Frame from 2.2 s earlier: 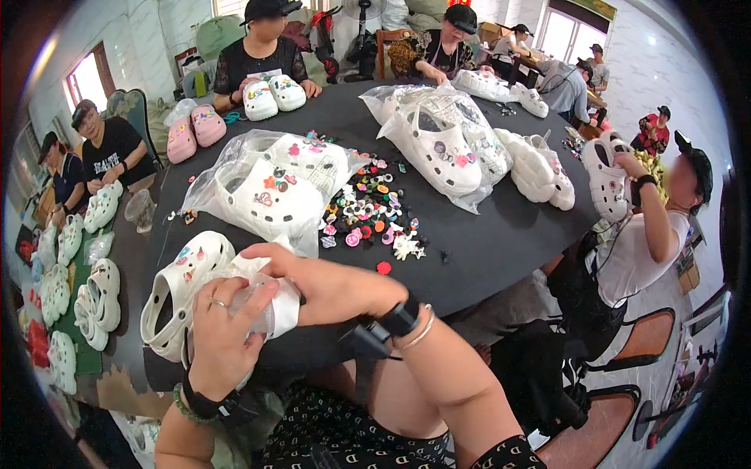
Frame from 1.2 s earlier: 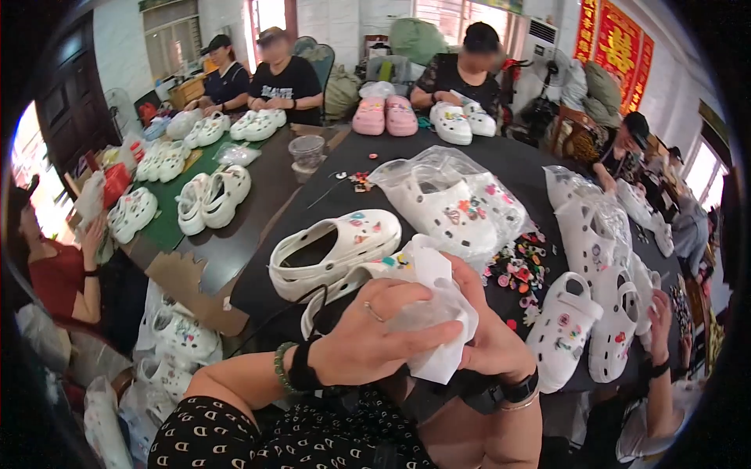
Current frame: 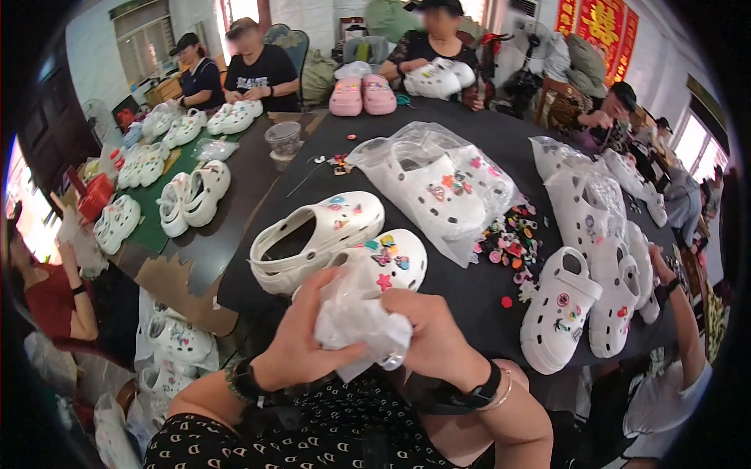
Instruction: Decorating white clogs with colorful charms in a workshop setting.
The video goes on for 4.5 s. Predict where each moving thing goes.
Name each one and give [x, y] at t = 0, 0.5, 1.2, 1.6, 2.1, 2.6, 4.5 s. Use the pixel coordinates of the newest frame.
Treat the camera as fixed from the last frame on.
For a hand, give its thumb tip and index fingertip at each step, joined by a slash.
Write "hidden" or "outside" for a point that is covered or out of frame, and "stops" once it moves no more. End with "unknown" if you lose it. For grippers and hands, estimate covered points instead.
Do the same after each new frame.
crumpled white plastic and paper stuffing: [358, 319] [238, 234] [297, 212] [294, 215] [294, 204] [297, 197] [305, 209]
white clog with pink star and flip-flop charms: [378, 265] [366, 279] [364, 276] [366, 277] [369, 277] [373, 276] [366, 285]
white clog with pink B charm: [317, 238] [317, 238] [339, 220] [337, 215] [335, 216] [337, 214] [336, 223]
left hand: [364, 350]/[340, 269] [220, 240]/[219, 204] [282, 202]/[296, 182] [289, 212]/[300, 196] [291, 203]/[296, 188] [315, 204]/[344, 158] [380, 251]/[398, 254]
right hand: [366, 342]/[368, 317] [354, 325]/[340, 286] [372, 328]/[357, 303] [357, 322]/[347, 301] [359, 325]/[349, 304] [353, 326]/[348, 302] [398, 278]/[411, 250]

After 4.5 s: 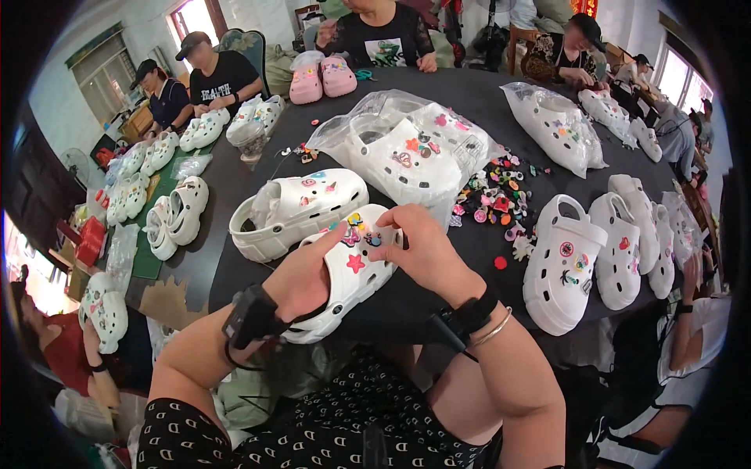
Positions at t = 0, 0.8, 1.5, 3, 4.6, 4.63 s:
white clog with pink star and flip-flop charms: [344, 270] [343, 272] [351, 277] [352, 269] [323, 260] [314, 260]
left hand: [348, 233]/[371, 232] [359, 257]/[366, 240] [377, 290]/[379, 260] [359, 241]/[371, 235] [329, 245]/[333, 241] [318, 242]/[320, 242]
right hand: [376, 257]/[384, 225] [377, 266]/[379, 229] [395, 279]/[400, 254] [424, 220]/[431, 220] [489, 211]/[497, 197] [485, 210]/[493, 196]

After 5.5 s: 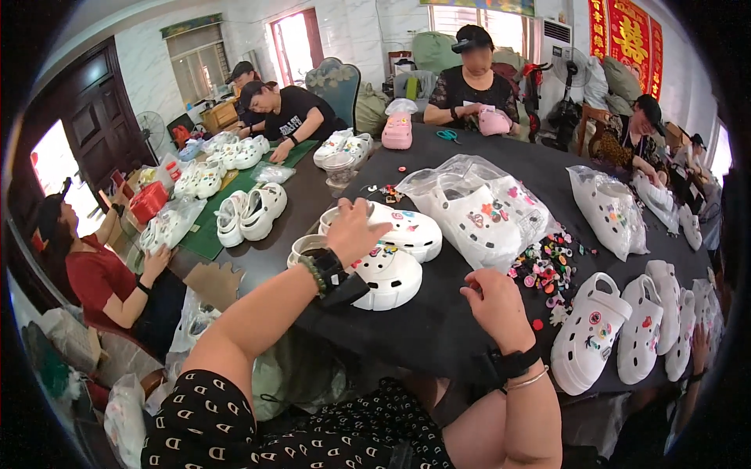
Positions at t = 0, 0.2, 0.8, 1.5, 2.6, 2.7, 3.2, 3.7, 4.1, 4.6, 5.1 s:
crumpled white plastic and paper stuffing: hidden hidden [397, 222] [398, 239] [397, 237] [396, 236] [297, 190] hidden hidden hidden hidden
white clog with pink star and flip-flop charms: [370, 277] [370, 277] [370, 277] [370, 277] [386, 337] [385, 334] [305, 284] [277, 234] [273, 247] [271, 253] [271, 253]
white clog with pink B charm: [390, 231] [388, 230] [435, 250] [435, 252] [432, 241] [416, 244] [319, 207] [246, 189] [238, 226] stops
left hand: [390, 225]/[363, 211] [394, 221]/[368, 215] [403, 271]/[394, 254] [414, 289]/[406, 275] [415, 294]/[405, 272] [417, 296]/[408, 272] [305, 221]/[295, 207] [275, 232]/[258, 208] [280, 249]/[261, 233] [300, 204]/[300, 184] [581, 298]/[605, 251]
right hand: [466, 290]/[472, 282] [452, 291]/[457, 285] [452, 295]/[476, 249] [448, 296]/[470, 267] [530, 253]/[529, 249] [542, 260]/[545, 252] [526, 273]/[534, 256] [515, 278]/[521, 263] [503, 280]/[508, 265] [488, 279]/[493, 263] [472, 262]/[477, 241]

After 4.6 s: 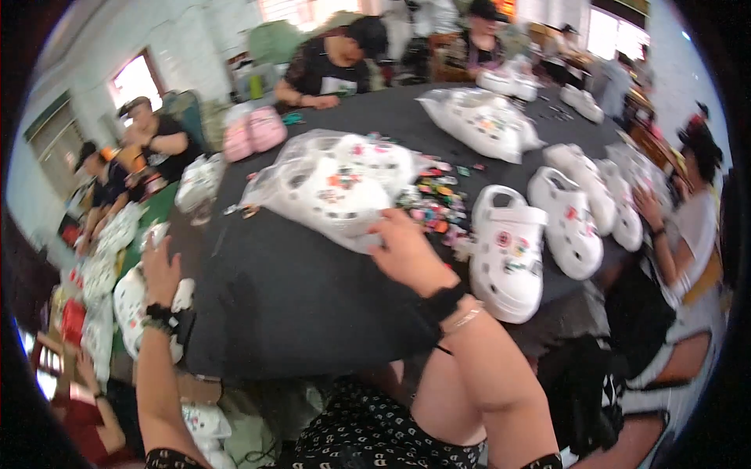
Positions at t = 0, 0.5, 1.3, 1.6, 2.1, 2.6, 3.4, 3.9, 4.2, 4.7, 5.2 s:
white clog with palm tree charm: [508, 254] [508, 254] [508, 254] [540, 244] [329, 275] [303, 316] [307, 321] stops
white clog with red and letter N charms: [566, 223] [566, 223] [567, 229] [569, 188] [343, 175] [291, 252] [286, 253] [292, 252] [291, 252] [321, 241] [323, 241]
blue letter charm: hidden hidden [582, 230] [591, 197] hidden hidden hidden hidden hidden [361, 254] [359, 250]
left hand: [178, 259]/[169, 239] [476, 234]/[484, 173] [559, 218]/[548, 195] [559, 193]/[543, 169] [298, 181]/[285, 168] [271, 259]/[266, 254] [274, 265]/[255, 247] [288, 234]/[275, 250] [287, 237]/[281, 250] [323, 260]/[311, 257] [320, 262]/[312, 256]
right hand: [375, 249]/[373, 232] [350, 240]/[346, 218] [330, 251]/[323, 232] [335, 243]/[327, 225] [348, 268]/[347, 244] [367, 274]/[362, 250] [342, 277]/[338, 258] [341, 278]/[338, 260] [335, 276]/[334, 255] [349, 273]/[356, 232] [352, 269]/[363, 231]

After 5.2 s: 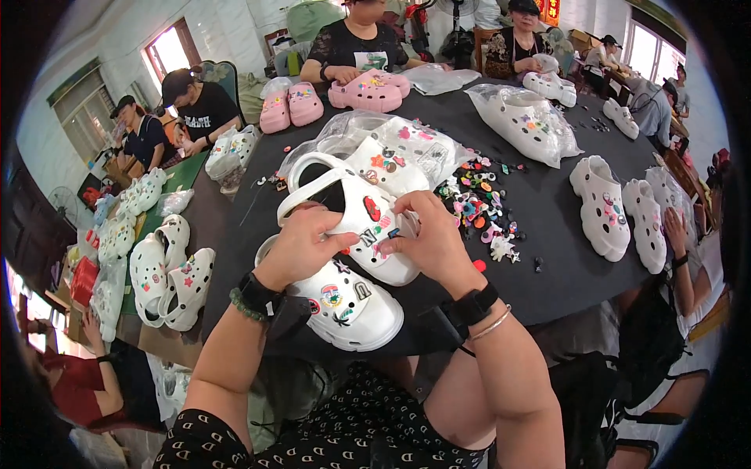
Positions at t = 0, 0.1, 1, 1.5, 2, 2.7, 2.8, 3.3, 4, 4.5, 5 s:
white clog with red and letter N charms: [358, 220] [359, 220] [354, 223] [355, 223] [364, 232] [350, 231] [345, 231] [357, 224] [354, 224] [355, 230] [359, 235]
left hand: [353, 242]/[344, 235] [353, 241]/[345, 235] [352, 235]/[325, 239] [355, 236]/[325, 239] [353, 239]/[338, 244] [344, 234]/[322, 240] [349, 234]/[322, 241] [365, 252]/[343, 252] [360, 250]/[333, 251] [354, 247]/[320, 250] [351, 245]/[340, 247]
right hand: [385, 252]/[401, 214] [385, 250]/[400, 214] [394, 225]/[395, 218] [405, 216]/[405, 214] [441, 196]/[446, 197] [396, 228]/[408, 197] [376, 247]/[386, 204] [384, 257]/[394, 211] [381, 227]/[389, 216] [380, 217]/[389, 216] [371, 248]/[379, 215]

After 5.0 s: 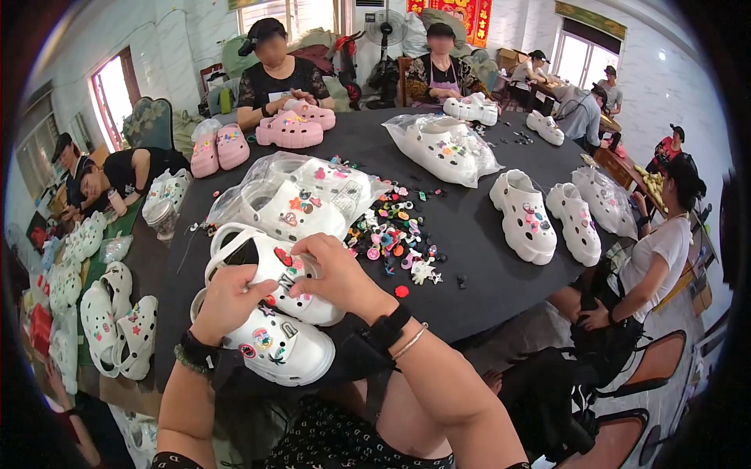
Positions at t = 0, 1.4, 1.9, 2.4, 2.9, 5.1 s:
white clog with palm tree charm: [275, 341] [277, 346] [276, 345] [274, 349] [279, 329] [120, 267]
white clog with red and letter N charms: [282, 274] [295, 274] [266, 281] [254, 285] [251, 277] [134, 231]
left hand: [275, 285]/[266, 287] [288, 303]/[273, 298] [252, 280]/[245, 290] [244, 298]/[235, 274] [268, 299]/[240, 265] [118, 298]/[112, 278]
right hand: [295, 286]/[298, 254] [322, 232]/[320, 233] [386, 219]/[388, 216] [398, 230]/[400, 214] [388, 226]/[386, 212] [355, 251]/[352, 246]

